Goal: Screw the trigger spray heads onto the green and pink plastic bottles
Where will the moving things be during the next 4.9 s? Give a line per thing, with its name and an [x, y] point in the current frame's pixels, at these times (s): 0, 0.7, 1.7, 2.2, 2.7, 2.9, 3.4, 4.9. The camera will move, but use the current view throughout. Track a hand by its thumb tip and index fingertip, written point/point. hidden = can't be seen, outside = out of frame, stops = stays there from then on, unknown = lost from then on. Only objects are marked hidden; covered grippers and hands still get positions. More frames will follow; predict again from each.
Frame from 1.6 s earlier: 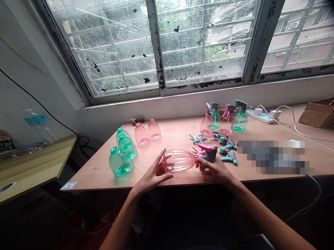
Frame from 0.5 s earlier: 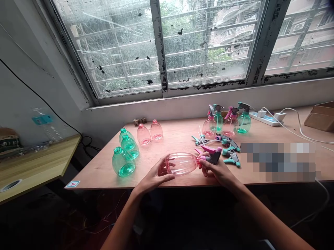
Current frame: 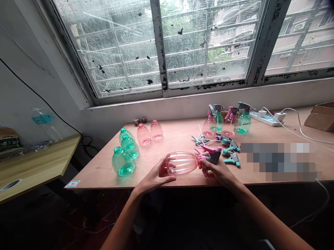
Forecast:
left hand: [175, 179]/[172, 153] [175, 174]/[172, 156] [177, 177]/[170, 151] [170, 165]/[173, 161] [175, 174]/[171, 153] [174, 175]/[173, 156] [177, 179]/[171, 153] [175, 175]/[172, 155]

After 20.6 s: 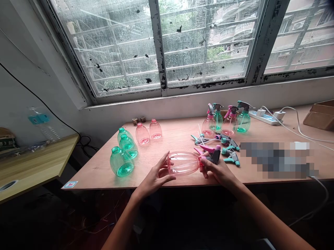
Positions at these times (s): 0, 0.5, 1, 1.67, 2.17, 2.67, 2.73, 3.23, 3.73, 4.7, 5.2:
pink plastic bottle: [184, 163] [182, 162] [183, 165] [185, 166] [185, 165] [200, 154] [206, 147] [231, 135] [245, 128] stops
pink and grey trigger spray head: [213, 154] [212, 155] [213, 156] [213, 156] [209, 150] [220, 137] [228, 132] [244, 119] [252, 111] stops
green plastic bottle: [122, 162] [122, 162] [122, 162] [122, 162] [122, 162] [122, 162] [122, 162] [122, 162] [122, 162] [122, 162] [142, 159]
teal and grey trigger spray head: [233, 159] [233, 159] [233, 159] [233, 159] [233, 159] [233, 159] [233, 159] [233, 159] [233, 159] [233, 159] [227, 154]
left hand: [175, 177]/[169, 152] [175, 178]/[166, 150] [175, 179]/[171, 154] [177, 182]/[171, 154] [179, 181]/[175, 158] [183, 191]/[183, 164] [183, 191]/[183, 165] [180, 190]/[184, 170] [181, 191]/[184, 170] [167, 168]/[159, 152] unknown
right hand: [202, 159]/[203, 162] [202, 155]/[199, 164] [204, 156]/[202, 164] [204, 154]/[210, 170] [204, 162]/[201, 162] [213, 154]/[206, 148] [218, 147]/[214, 143] unknown

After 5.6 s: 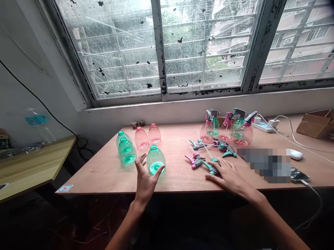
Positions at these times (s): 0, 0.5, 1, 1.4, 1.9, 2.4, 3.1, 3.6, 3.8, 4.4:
green plastic bottle: [156, 160] [162, 160] [169, 162] [171, 163] [170, 164] [180, 164] [183, 170] [183, 171] [184, 173] [186, 175]
teal and grey trigger spray head: [213, 165] [216, 168] [227, 157] [231, 157] [219, 159] [214, 158] [215, 163] [215, 163] [216, 163] [218, 164]
left hand: [162, 165]/[148, 153] [165, 169]/[156, 154] [168, 173]/[164, 156] [168, 175]/[166, 158] [166, 173]/[168, 160] [178, 175]/[173, 155] [174, 173]/[175, 159] [180, 188]/[170, 154] [181, 190]/[174, 158] [181, 196]/[174, 156]
right hand: [207, 175]/[206, 163] [207, 169]/[208, 159] [223, 160]/[214, 158] [229, 157]/[217, 157] [213, 161]/[205, 159] [204, 163]/[203, 161] [203, 169]/[203, 165] [204, 170]/[203, 165] [204, 170]/[203, 166] [204, 171]/[205, 168]

